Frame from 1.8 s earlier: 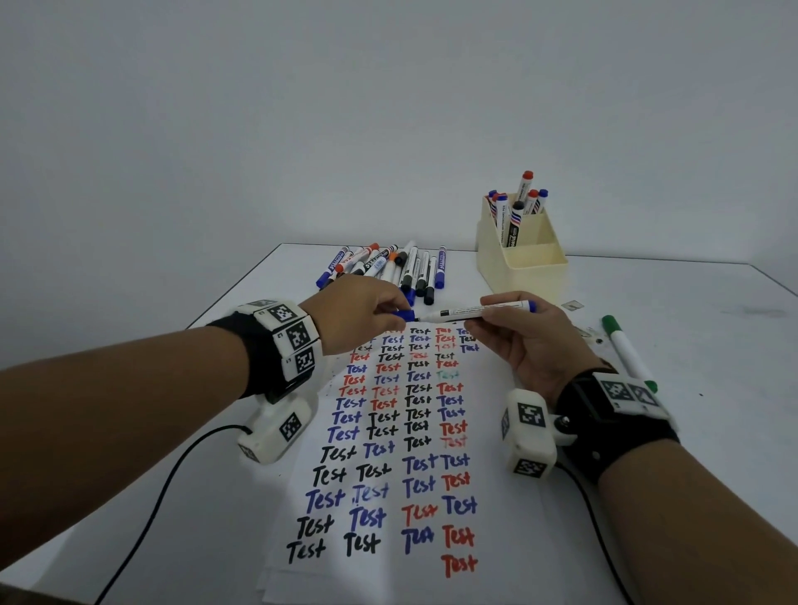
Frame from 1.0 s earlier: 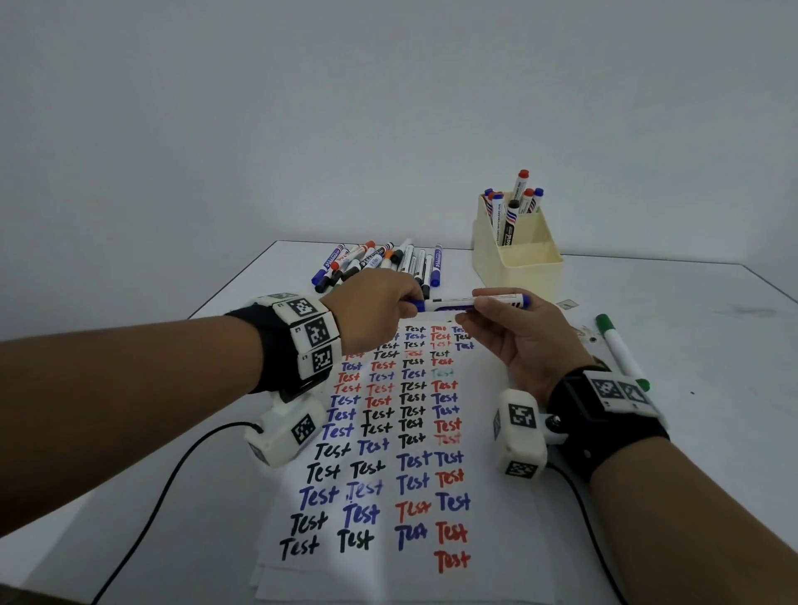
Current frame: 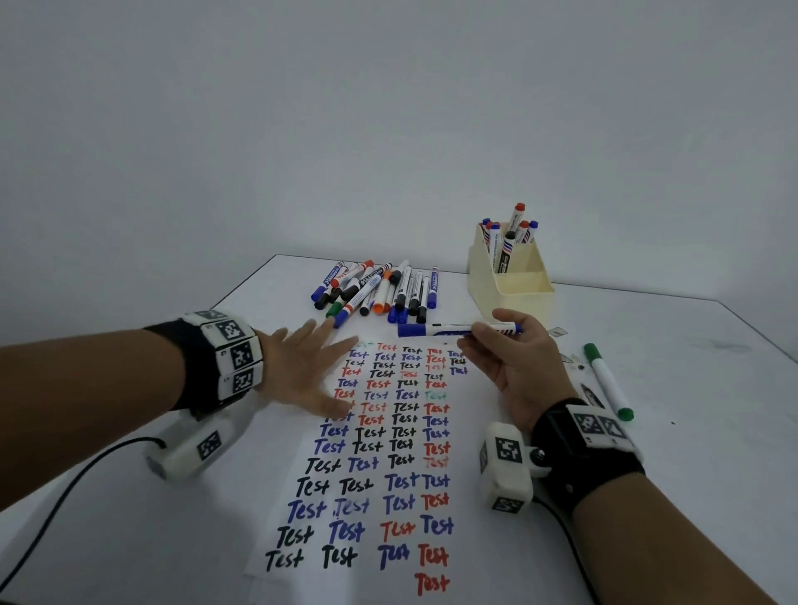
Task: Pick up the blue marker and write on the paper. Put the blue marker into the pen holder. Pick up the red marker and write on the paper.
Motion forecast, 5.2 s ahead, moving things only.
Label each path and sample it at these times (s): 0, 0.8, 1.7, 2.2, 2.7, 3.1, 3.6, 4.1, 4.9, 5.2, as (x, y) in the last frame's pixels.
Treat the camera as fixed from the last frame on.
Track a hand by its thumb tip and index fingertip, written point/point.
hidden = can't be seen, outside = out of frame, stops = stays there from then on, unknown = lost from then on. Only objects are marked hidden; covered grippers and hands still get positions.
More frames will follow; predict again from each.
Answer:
blue marker: (461, 329) (566, 215) (516, 257) stops
blue marker cap: (411, 331) (531, 243) hidden hidden hidden hidden hidden hidden hidden hidden
red marker: (354, 272) (354, 272) (354, 272) (354, 272) (354, 272) (354, 272) (349, 265) (365, 279) (464, 333) (469, 330)
red marker cap: hidden hidden hidden hidden hidden hidden hidden (371, 311) (415, 345) (426, 333)
left hand: (355, 412)/(354, 341) (347, 429)/(348, 351) (344, 431)/(347, 351) (344, 432)/(350, 352) (326, 288)/(330, 284) (343, 283)/(348, 273) (342, 256)/(336, 258) (369, 230)/(365, 243) (475, 318)/(460, 282) (431, 341)/(431, 330)
right hand: (481, 324)/(493, 311) (585, 203)/(592, 171) (533, 223)/(545, 220) (476, 329)/(469, 332) (459, 339)/(451, 336) (458, 338)/(452, 333) (456, 339)/(451, 333) (449, 336)/(452, 314) (449, 338)/(445, 341) (459, 326)/(458, 325)

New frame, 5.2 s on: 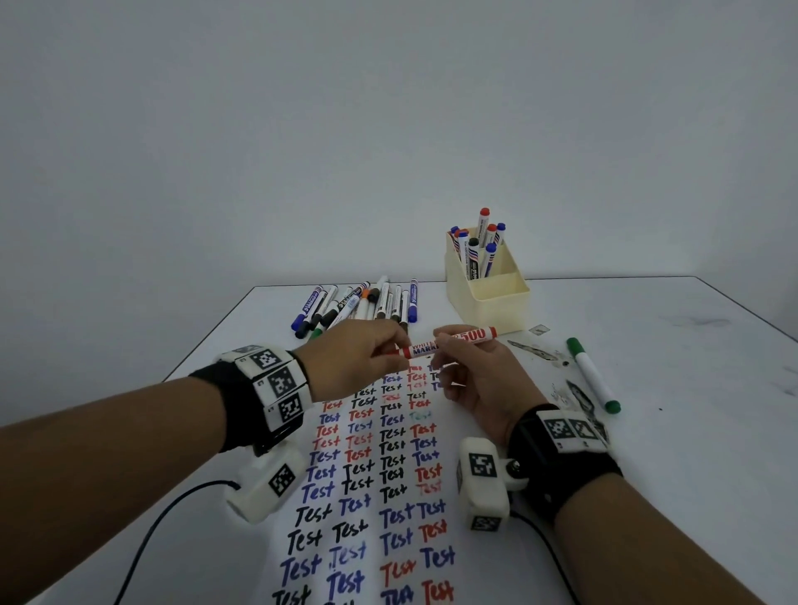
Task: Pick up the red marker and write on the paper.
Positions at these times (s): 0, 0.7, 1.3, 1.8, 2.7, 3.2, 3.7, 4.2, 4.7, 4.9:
red marker: (449, 342) (433, 346) (442, 342) (444, 344) (499, 339) (486, 347) (484, 348) (488, 347) (492, 343) (494, 342)
red marker cap: (403, 353) (375, 356) (280, 347) (283, 356) (277, 361) stops
left hand: (409, 360)/(409, 348) (419, 360)/(410, 346) (286, 354)/(291, 350) (300, 361)/(293, 334) (344, 463)/(350, 378) stops
right hand: (436, 342)/(434, 340) (438, 336)/(435, 343) (444, 332)/(438, 337) (442, 333)/(437, 339) (464, 350)/(470, 339) (453, 364)/(458, 363) (451, 364)/(458, 365) (458, 363)/(464, 364) (463, 363)/(468, 363) (464, 359)/(470, 361)

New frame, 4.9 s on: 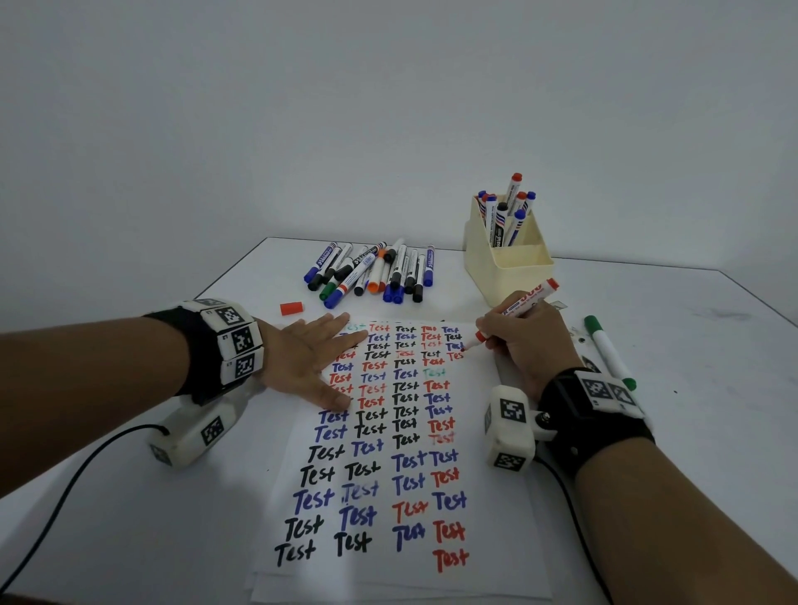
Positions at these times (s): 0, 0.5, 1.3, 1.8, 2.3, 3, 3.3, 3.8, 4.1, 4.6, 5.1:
red marker: (512, 312) (511, 313) (498, 292) (500, 301) (496, 300) (457, 317) (451, 313) (434, 313) (435, 314) (433, 309) (431, 306)
red marker cap: (292, 307) (292, 307) (292, 307) (292, 307) (292, 307) (292, 307) (292, 307) (348, 309) (366, 309) (381, 303) (384, 294)
left hand: (350, 409)/(363, 333) (350, 410)/(364, 332) (354, 410)/(366, 334) (349, 411)/(365, 333) (353, 411)/(364, 332) (345, 348)/(349, 317) (297, 315)/(286, 298) (346, 317)/(350, 308) (362, 316)/(367, 307) (375, 306)/(381, 305) (380, 296)/(382, 297)
right hand: (482, 324)/(489, 326) (482, 325)/(489, 326) (479, 293)/(474, 288) (484, 292)/(476, 302) (480, 285)/(468, 295) (438, 321)/(446, 311) (448, 315)/(441, 308) (439, 319)/(432, 310) (441, 320)/(433, 312) (440, 313)/(433, 307) (445, 309)/(433, 302)

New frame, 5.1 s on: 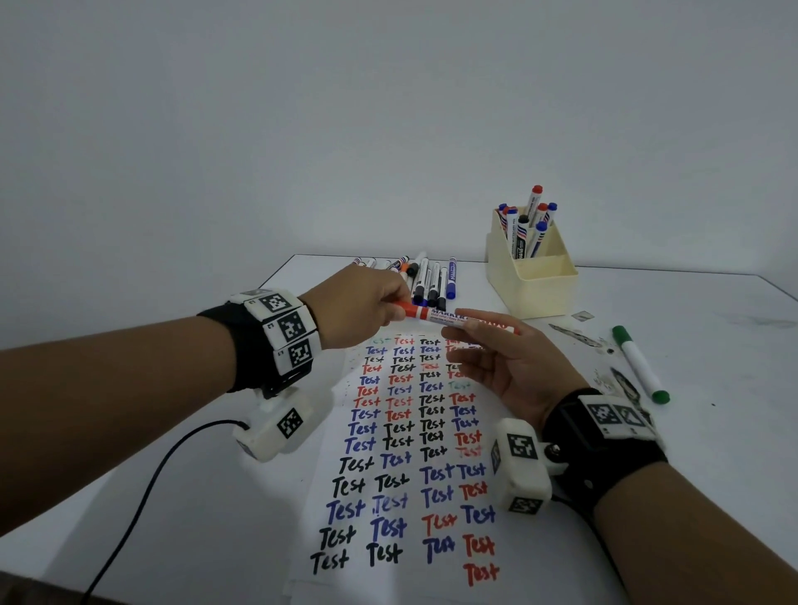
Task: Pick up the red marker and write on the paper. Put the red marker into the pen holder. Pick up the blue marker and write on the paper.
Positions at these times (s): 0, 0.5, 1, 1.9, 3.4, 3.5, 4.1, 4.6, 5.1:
red marker: (454, 319) (457, 330) (503, 274) (532, 226) (532, 237) stops
red marker cap: (408, 309) (402, 324) (448, 276) hidden hidden hidden hidden hidden hidden
blue marker: (451, 278) (451, 278) (451, 278) (451, 278) (460, 286) (464, 291) (482, 279) (487, 324) (473, 340)
blue marker cap: (450, 292) (450, 292) (450, 292) (450, 292) (467, 309) (474, 313) (496, 315) (435, 330) (423, 346)
left hand: (403, 311)/(405, 312) (378, 406)/(367, 336) (377, 407)/(367, 335) (376, 407)/(368, 336) (376, 407)/(367, 336) (376, 407)/(368, 336) (375, 406)/(368, 335) (378, 408)/(368, 337) (382, 399)/(372, 325)
right hand: (467, 323)/(456, 315) (468, 332)/(458, 324) (522, 263)/(546, 254) (534, 205)/(532, 209) (459, 294)/(469, 294) (459, 296)/(484, 309) (478, 287)/(477, 253) (493, 314)/(487, 313) (484, 330)/(491, 326)

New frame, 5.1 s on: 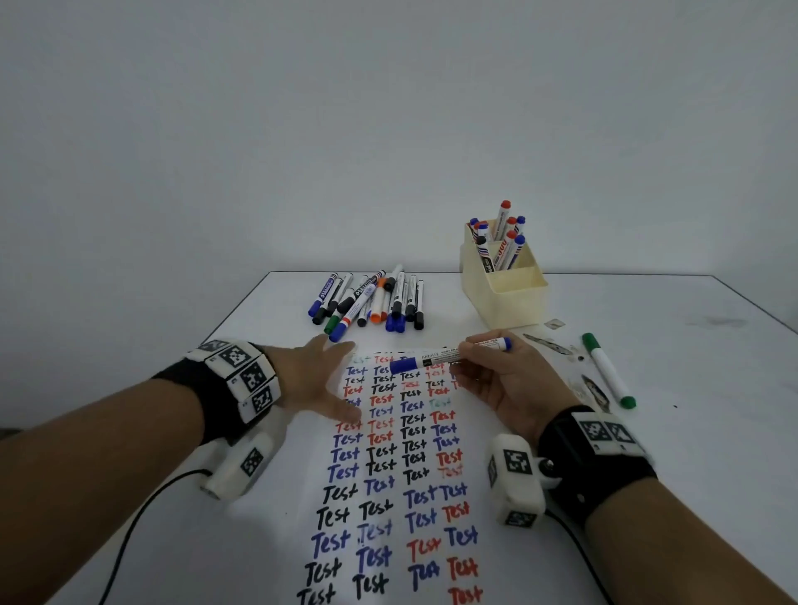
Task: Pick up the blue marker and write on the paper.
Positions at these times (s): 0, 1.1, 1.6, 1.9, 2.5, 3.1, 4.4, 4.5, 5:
blue marker: (451, 355) (467, 344) (466, 347) (469, 347) (497, 343) (512, 348) (517, 349) stops
blue marker cap: (403, 365) (347, 339) (359, 345) stops
left hand: (364, 421)/(352, 344) (354, 345)/(352, 331) (366, 343)/(359, 327) (368, 403)/(359, 342) (357, 451)/(358, 371) (367, 456)/(363, 368) stops
right hand: (461, 347)/(468, 343) (473, 332)/(476, 333) (472, 334)/(475, 334) (474, 333)/(471, 332) (474, 342)/(483, 332) (479, 359)/(482, 357) (480, 367)/(489, 369) stops

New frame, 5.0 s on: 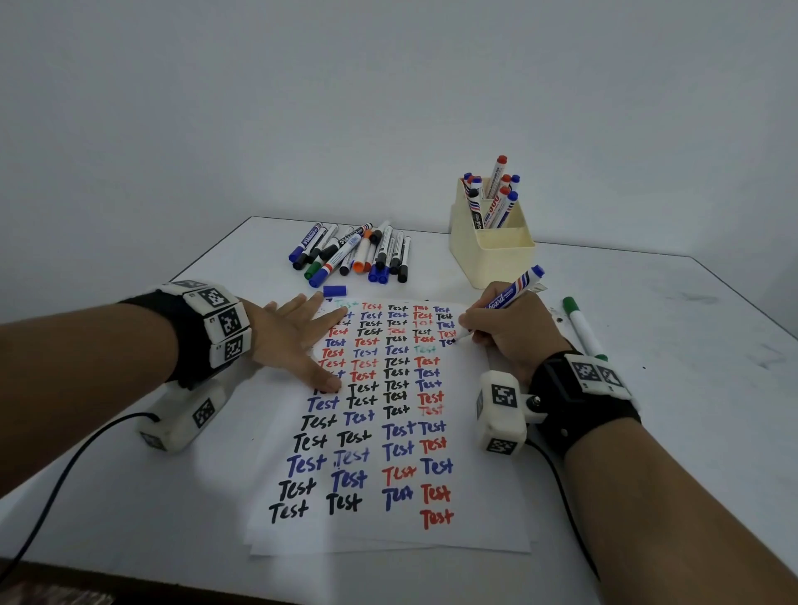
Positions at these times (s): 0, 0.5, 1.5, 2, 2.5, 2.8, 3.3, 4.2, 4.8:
blue marker: (503, 301) (505, 298) (488, 289) (463, 285) (458, 287) (453, 289) (454, 288) (454, 286) (529, 170)
blue marker cap: (334, 291) (334, 291) (334, 291) (348, 283) (385, 284) (397, 287) (401, 282) (402, 299) (488, 200)
left hand: (343, 390)/(343, 312) (343, 391)/(343, 313) (333, 298)/(326, 275) (349, 283)/(348, 283) (383, 286)/(391, 279) (398, 285)/(403, 285) (373, 280)/(397, 282) (346, 362)/(340, 304) (342, 368)/(338, 301)
right hand: (463, 321)/(475, 322) (466, 320)/(477, 321) (474, 294)/(481, 285) (467, 292)/(471, 282) (460, 294)/(462, 282) (456, 295)/(459, 286) (462, 288)/(462, 282) (470, 279)/(492, 261) (548, 157)/(556, 127)

